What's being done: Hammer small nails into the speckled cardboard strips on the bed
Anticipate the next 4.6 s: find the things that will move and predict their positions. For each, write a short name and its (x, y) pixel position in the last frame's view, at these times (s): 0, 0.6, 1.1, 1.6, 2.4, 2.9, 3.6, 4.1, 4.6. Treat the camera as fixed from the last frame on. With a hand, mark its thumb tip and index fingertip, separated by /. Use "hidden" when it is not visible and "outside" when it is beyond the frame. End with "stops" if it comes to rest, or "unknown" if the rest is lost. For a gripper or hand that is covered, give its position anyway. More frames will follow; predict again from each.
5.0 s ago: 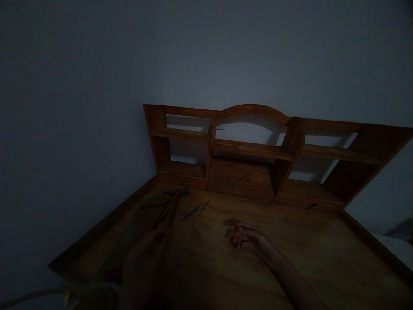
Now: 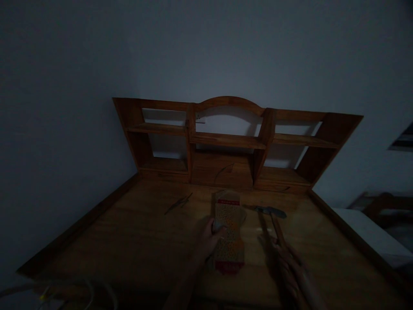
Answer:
wooden-handled hammer: (278, 231) (278, 232) (279, 233) (261, 219) (298, 220) (256, 227) (248, 226) (251, 221) (257, 188)
red-printed cardboard piece: (229, 233) (226, 230) (228, 225) (229, 226) (219, 222) (224, 232) (225, 237) (226, 238) (227, 240)
speckled cardboard strip: hidden hidden hidden (246, 214) (256, 217) (227, 226) (226, 227) (226, 230) (227, 232)
left hand: (226, 227)/(222, 220) (222, 224)/(218, 212) (221, 221)/(218, 213) (223, 224)/(221, 218) (215, 221)/(212, 215) (214, 217)/(216, 215) (219, 226)/(218, 214) (215, 220)/(214, 212) (229, 237)/(235, 211)
right hand: (282, 252)/(278, 246) (282, 250)/(275, 244) (270, 246)/(273, 243) (250, 226)/(257, 224) (279, 224)/(290, 223) (245, 228)/(253, 228) (240, 230)/(245, 228) (244, 223)/(248, 221) (257, 194)/(254, 192)

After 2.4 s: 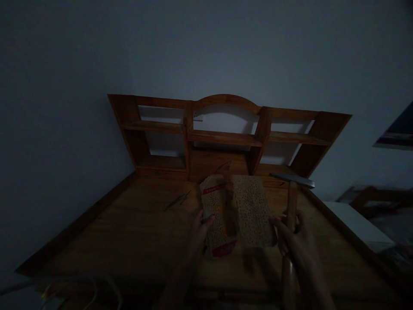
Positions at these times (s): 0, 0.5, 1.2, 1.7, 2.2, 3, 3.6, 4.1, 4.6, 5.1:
wooden-handled hammer: (292, 212) (254, 220) (245, 220) (248, 215) (254, 183) (243, 193) (247, 195) (248, 197) (249, 195) (253, 194)
red-printed cardboard piece: (218, 217) (223, 226) (224, 231) stops
speckled cardboard strip: (253, 211) (226, 221) (225, 222) (225, 224) stops
small nail: hidden hidden hidden hidden hidden hidden hidden hidden (223, 188) (233, 196)
left hand: (214, 216)/(211, 211) (213, 212)/(215, 211) (218, 221)/(217, 209) (214, 215)/(213, 208) (228, 230)/(234, 206) (181, 184)/(181, 181) (187, 196)/(183, 197) (188, 190)/(185, 194) (222, 190)/(223, 192) (232, 196)/(231, 194)
right hand: (275, 216)/(284, 215) (243, 221)/(251, 222) (239, 223)/(243, 221) (242, 217)/(246, 215) (254, 190)/(251, 188) (249, 192)/(236, 192) (249, 195)/(242, 193) (250, 195)/(243, 188) (251, 194)/(244, 188) (255, 193)/(249, 185)

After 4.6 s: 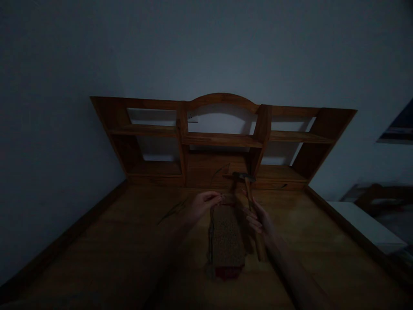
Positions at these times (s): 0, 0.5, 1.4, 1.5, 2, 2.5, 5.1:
wooden-handled hammer: (251, 202) (255, 201) (252, 201) (253, 201) (263, 212) (252, 211) (266, 227)
small nail: (222, 196) (233, 203) (233, 206) (233, 205) (233, 205) (234, 205) (233, 210)
left hand: (220, 199)/(222, 200) (232, 203)/(231, 201) (231, 205)/(231, 204) (231, 205)/(231, 204) (230, 205)/(232, 205) (231, 207)/(233, 206) (232, 210)/(233, 209)
right hand: (253, 201)/(245, 194) (258, 200)/(250, 191) (252, 207)/(247, 202) unknown

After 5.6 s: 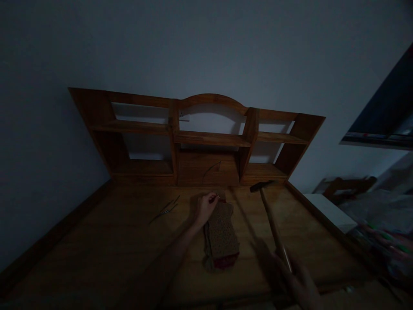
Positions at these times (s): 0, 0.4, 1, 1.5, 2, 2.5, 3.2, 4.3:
wooden-handled hammer: (270, 216) (264, 203) (259, 205) (254, 207) (253, 211) (239, 216) (238, 212) (240, 215)
right hand: (277, 252)/(273, 251) (264, 238)/(261, 231) unknown

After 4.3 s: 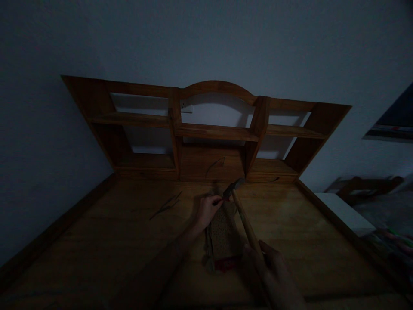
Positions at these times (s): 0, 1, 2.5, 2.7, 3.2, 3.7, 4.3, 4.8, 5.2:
right hand: (252, 247)/(256, 243) (249, 249)/(242, 243) stops

